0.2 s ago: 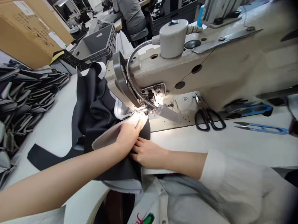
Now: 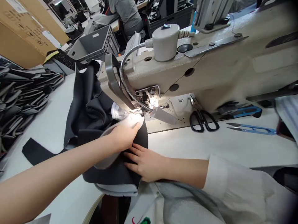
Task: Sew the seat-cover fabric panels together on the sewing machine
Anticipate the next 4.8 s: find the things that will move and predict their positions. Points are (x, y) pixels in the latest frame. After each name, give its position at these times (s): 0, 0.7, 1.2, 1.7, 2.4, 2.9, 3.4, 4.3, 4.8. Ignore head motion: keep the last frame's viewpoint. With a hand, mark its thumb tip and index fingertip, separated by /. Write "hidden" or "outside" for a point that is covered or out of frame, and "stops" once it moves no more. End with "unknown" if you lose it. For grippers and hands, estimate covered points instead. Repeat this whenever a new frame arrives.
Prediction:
black and grey seat-cover fabric panels: (98, 118) (100, 117) (99, 115) (98, 111) (96, 104) (92, 103) (80, 101) (61, 155) (53, 158)
left hand: (129, 138)/(139, 123) (134, 136)/(141, 121) (135, 136)/(141, 123) (137, 133)/(143, 122) (138, 126)/(141, 123) unknown
right hand: (135, 173)/(125, 162) (133, 170)/(132, 163) (132, 166)/(124, 152) (138, 160)/(133, 150) (143, 141)/(139, 133) (145, 136)/(138, 131) (136, 150)/(130, 151) unknown

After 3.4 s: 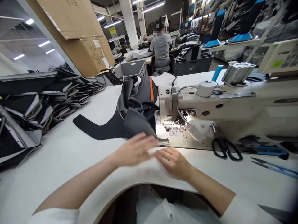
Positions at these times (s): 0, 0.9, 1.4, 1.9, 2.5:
black and grey seat-cover fabric panels: (133, 109) (124, 140) (136, 137) (132, 134) (136, 131)
left hand: (142, 159)/(152, 150) (123, 211)/(129, 210) outside/(137, 207) unknown

